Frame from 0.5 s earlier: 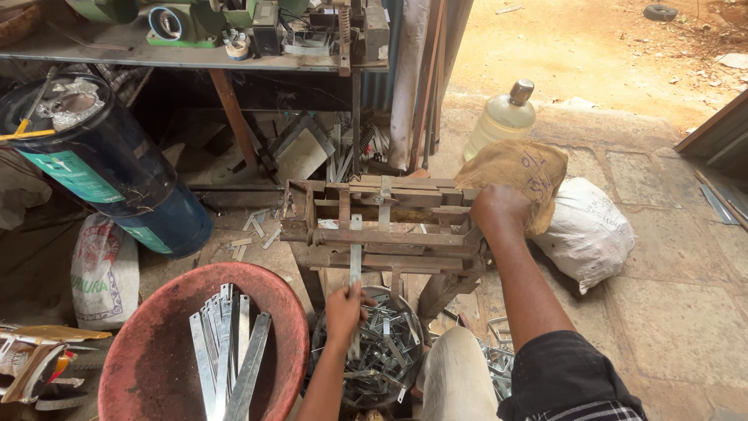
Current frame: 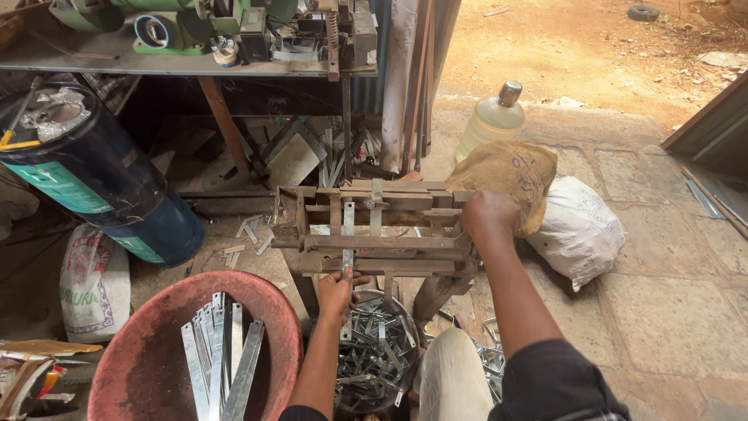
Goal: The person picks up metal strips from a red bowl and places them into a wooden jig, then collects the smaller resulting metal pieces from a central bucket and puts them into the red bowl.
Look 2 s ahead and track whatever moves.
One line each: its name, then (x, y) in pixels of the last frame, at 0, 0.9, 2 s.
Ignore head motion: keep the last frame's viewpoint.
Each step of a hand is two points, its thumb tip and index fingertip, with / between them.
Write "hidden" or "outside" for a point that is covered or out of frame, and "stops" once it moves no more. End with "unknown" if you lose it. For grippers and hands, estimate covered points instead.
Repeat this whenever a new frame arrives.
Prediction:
left hand: (350, 267)/(359, 275) (361, 273)/(349, 257) (349, 269)/(361, 280)

